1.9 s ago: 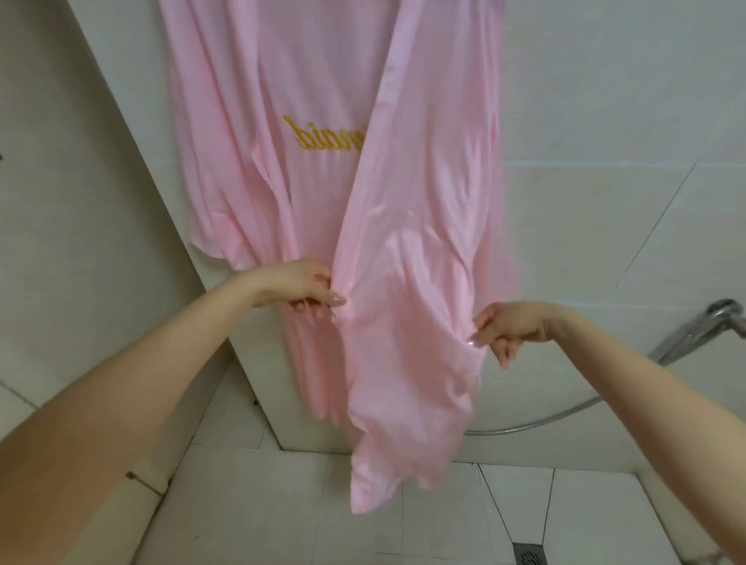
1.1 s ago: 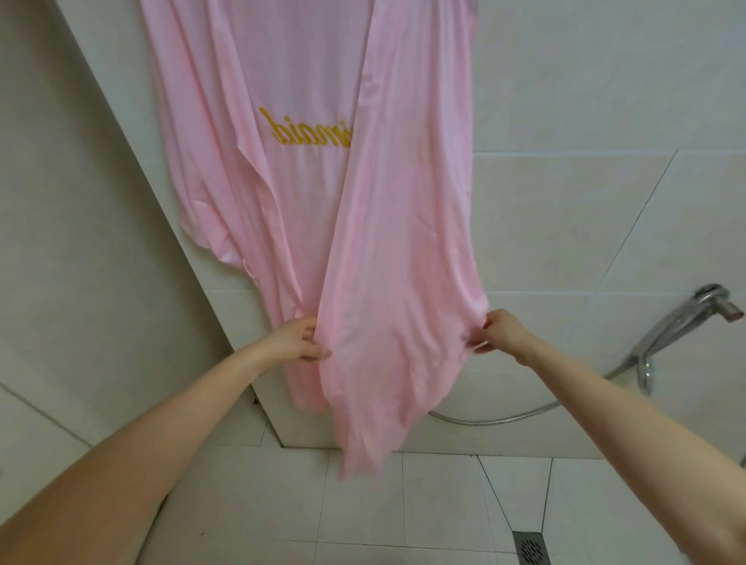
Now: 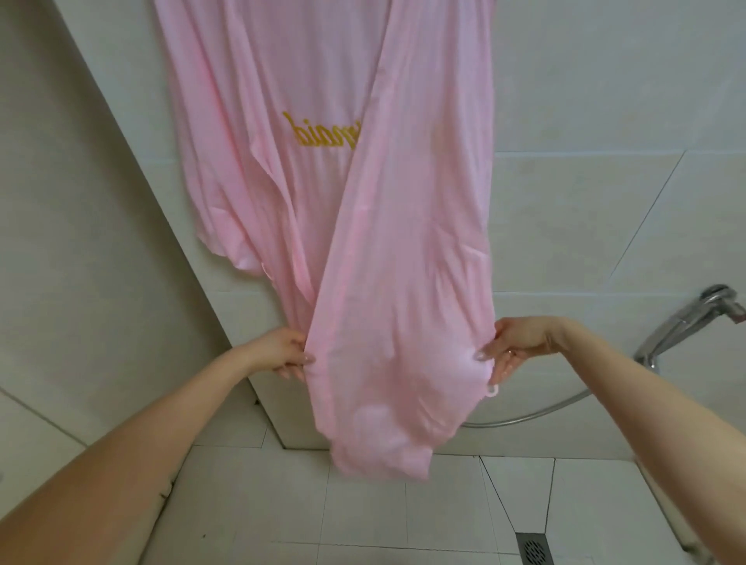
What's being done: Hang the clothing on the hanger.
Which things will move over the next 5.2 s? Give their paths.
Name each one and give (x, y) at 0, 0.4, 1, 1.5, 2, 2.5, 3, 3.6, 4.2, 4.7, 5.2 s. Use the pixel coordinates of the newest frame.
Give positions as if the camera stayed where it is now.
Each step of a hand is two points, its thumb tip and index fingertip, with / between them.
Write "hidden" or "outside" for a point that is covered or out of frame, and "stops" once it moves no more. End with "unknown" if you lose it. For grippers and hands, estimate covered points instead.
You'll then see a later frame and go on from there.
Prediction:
pink satin robe: (356, 221) (353, 208) (341, 195) (325, 210) (328, 225) (332, 217) (324, 222) (327, 221) (346, 209) (346, 191) (346, 201)
left hand: (313, 364)/(317, 362) (268, 351)/(267, 356) (258, 294)/(256, 288) (179, 309)/(163, 322) (157, 322)/(159, 320) (191, 351)/(164, 338) (171, 346)/(157, 348) (159, 343)/(158, 333) (245, 268)/(237, 225) (192, 146)/(197, 134) (156, 160)/(165, 165)
right hand: (478, 367)/(478, 369) (475, 356)/(487, 352) (296, 291)/(297, 292) (301, 309)/(312, 319) (335, 321)/(344, 332) (359, 324)/(362, 334) (354, 345)/(364, 351) (359, 322)/(361, 333) (353, 220)/(335, 210) (456, 139)/(456, 106) (458, 169)/(468, 178)

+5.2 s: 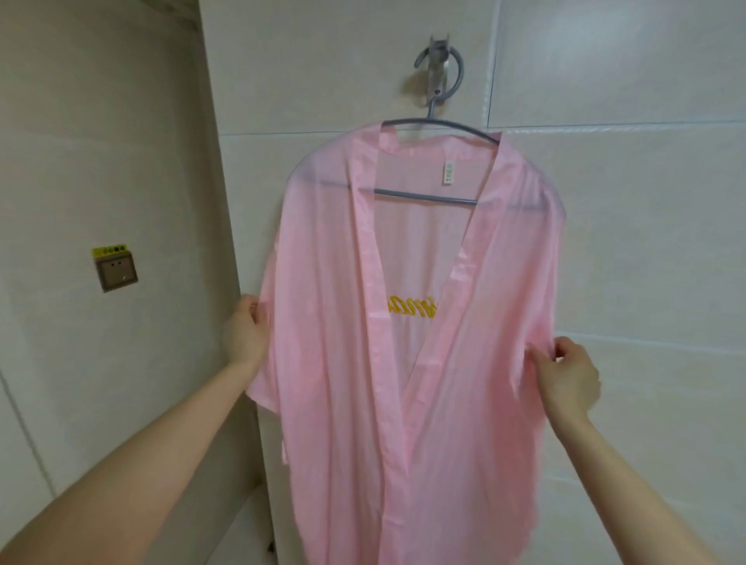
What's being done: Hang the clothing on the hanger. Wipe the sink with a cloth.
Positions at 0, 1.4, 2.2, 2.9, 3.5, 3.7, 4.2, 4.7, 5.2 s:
left hand: (258, 308)/(263, 311) (164, 300)/(139, 305) (148, 388)/(122, 395) unknown
right hand: (528, 347)/(539, 357) (300, 364)/(252, 346) (256, 368)/(234, 362) unknown

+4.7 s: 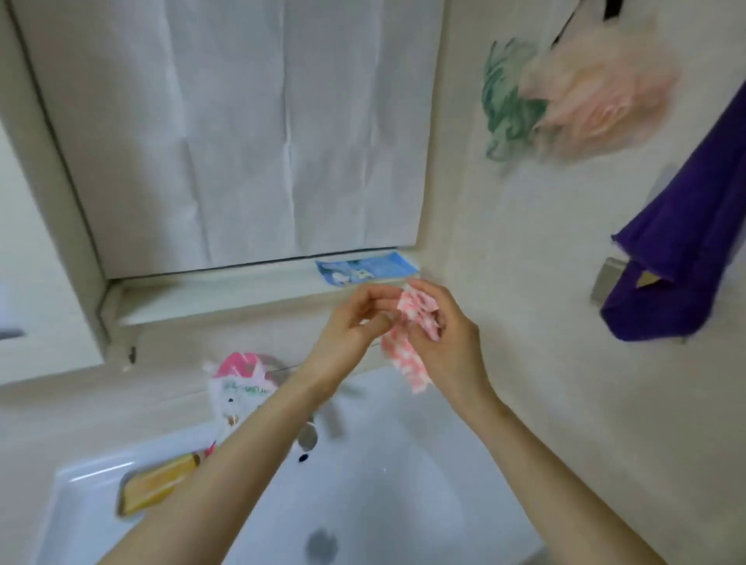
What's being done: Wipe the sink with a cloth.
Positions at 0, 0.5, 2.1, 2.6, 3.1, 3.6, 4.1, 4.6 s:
pink striped cloth: (411, 332) (273, 512) (212, 466) (225, 452) (236, 439) (269, 551) (306, 546) (288, 555)
soap dish with yellow soap: (159, 483) (159, 483) (208, 442) (237, 412) (230, 415) (198, 421) (174, 451) (155, 463)
pink and white detergent pouch: (239, 398) (239, 398) (224, 388) (225, 384) (211, 438) (177, 444) (159, 473) (149, 484)
left hand: (397, 319)/(403, 298) (201, 492)/(203, 487) (208, 443)/(199, 402) (206, 389)/(224, 396) (198, 411)/(212, 419) (158, 427)/(174, 433) (127, 460)/(147, 454) (106, 476)/(125, 474)
right hand: (407, 327)/(406, 284) (310, 477)/(303, 490) (239, 447)/(223, 458) unknown

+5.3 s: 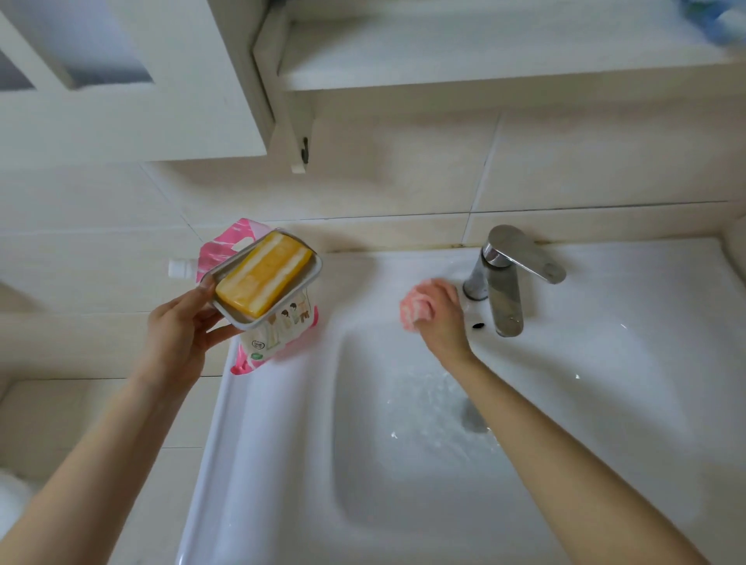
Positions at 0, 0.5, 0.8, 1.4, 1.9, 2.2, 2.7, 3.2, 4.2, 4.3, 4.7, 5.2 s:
pink striped cloth: (420, 303) (344, 314) (317, 303) (271, 326) (281, 454) (390, 423) (417, 434) (349, 400) (257, 537) (299, 535) (462, 507) (433, 444)
soap dish with yellow soap: (263, 276) (189, 265) (151, 269) (108, 297) (127, 312) (156, 317) (162, 340) (122, 362) (115, 408) (136, 402) (211, 404) (293, 382)
pink and white detergent pouch: (262, 317) (198, 309) (161, 313) (124, 341) (140, 361) (166, 370) (177, 392) (136, 414) (118, 471) (141, 464) (209, 466) (288, 442)
left hand: (212, 282)/(235, 284) (134, 275)/(165, 274) (98, 282)/(124, 280) (42, 315)/(73, 311) (66, 333)/(99, 327) (87, 340)/(116, 332) (81, 362)/(116, 357) (43, 394)/(76, 385) (38, 430)/(71, 429) (58, 427)/(88, 417) (138, 414)/(168, 408) (224, 390)/(254, 392)
right hand: (435, 316)/(426, 297) (353, 316)/(345, 307) (335, 317)/(313, 289) (293, 331)/(261, 313) (298, 454)/(283, 471) (397, 429)/(380, 433) (429, 438)/(419, 426) (365, 406)/(355, 398) outside/(253, 564) outside (457, 514)/(454, 519) (435, 470)/(420, 441)

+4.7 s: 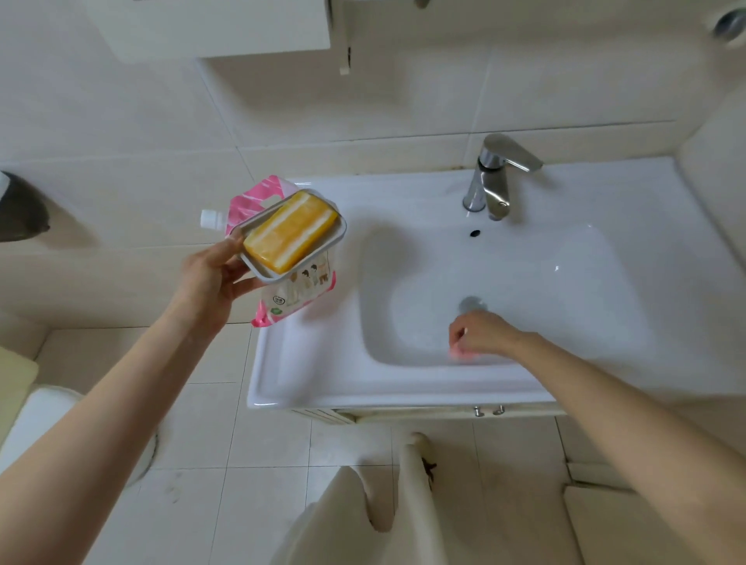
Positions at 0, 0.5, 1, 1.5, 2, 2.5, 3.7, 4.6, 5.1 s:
pink striped cloth: (463, 348) (439, 329) (471, 339) (466, 348) (507, 373) (496, 359) (702, 323) (579, 248) (522, 312)
soap dish with yellow soap: (290, 234) (344, 228) (370, 222) (396, 233) (424, 236) (464, 242) (498, 256) (466, 255) (450, 254)
pink and white detergent pouch: (289, 278) (341, 270) (364, 260) (387, 272) (414, 276) (450, 279) (491, 284) (456, 250) (438, 233)
left hand: (243, 235)/(263, 232) (298, 227)/(317, 231) (326, 221)/(344, 225) (355, 230)/(372, 230) (386, 229)/(401, 232) (425, 231)/(441, 235) (459, 250)/(488, 249) unknown
right hand: (459, 354)/(457, 356) (441, 346)/(428, 329) (483, 326)/(478, 330) (460, 353)/(455, 346) (510, 390)/(500, 384) (488, 361)/(492, 354) (712, 353)/(727, 339) (579, 262)/(568, 258) (534, 331)/(527, 330)

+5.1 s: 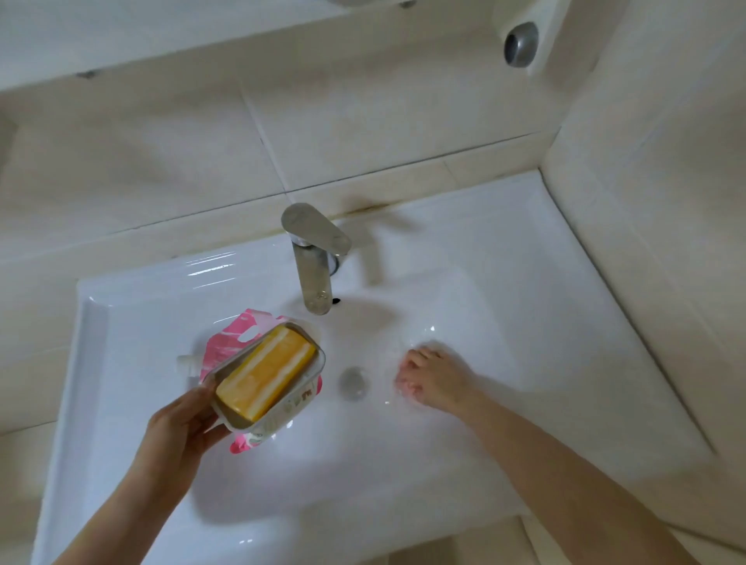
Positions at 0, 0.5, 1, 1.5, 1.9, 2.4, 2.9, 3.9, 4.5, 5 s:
pink striped cloth: (408, 377) (512, 251) (437, 239) (385, 246) (362, 307) (360, 382) (346, 396) (376, 419) (383, 421) (422, 416)
soap dish with yellow soap: (266, 374) (251, 358) (232, 359) (207, 365) (192, 370) (178, 385) (130, 399) (114, 397) (120, 403) (132, 401)
pink and white detergent pouch: (245, 350) (228, 336) (208, 335) (179, 345) (159, 350) (144, 366) (90, 380) (71, 382) (78, 391) (89, 388)
left hand: (213, 389)/(237, 379) (204, 371)/(230, 363) (183, 377)/(211, 368) (154, 386)/(179, 375) (139, 388)/(161, 381) (123, 406)/(144, 394) (65, 427)/(92, 411) (48, 428)/(76, 408) (66, 430)/(84, 421) (72, 428)/(88, 418)
right hand: (420, 401)/(416, 398) (502, 269)/(514, 248) (436, 247)/(432, 235) (399, 260)/(390, 251) (376, 306)/(370, 304) (379, 410)/(366, 393) (340, 414)/(326, 414) (353, 420)/(362, 405) (373, 433)/(387, 420) (421, 412)/(405, 419)

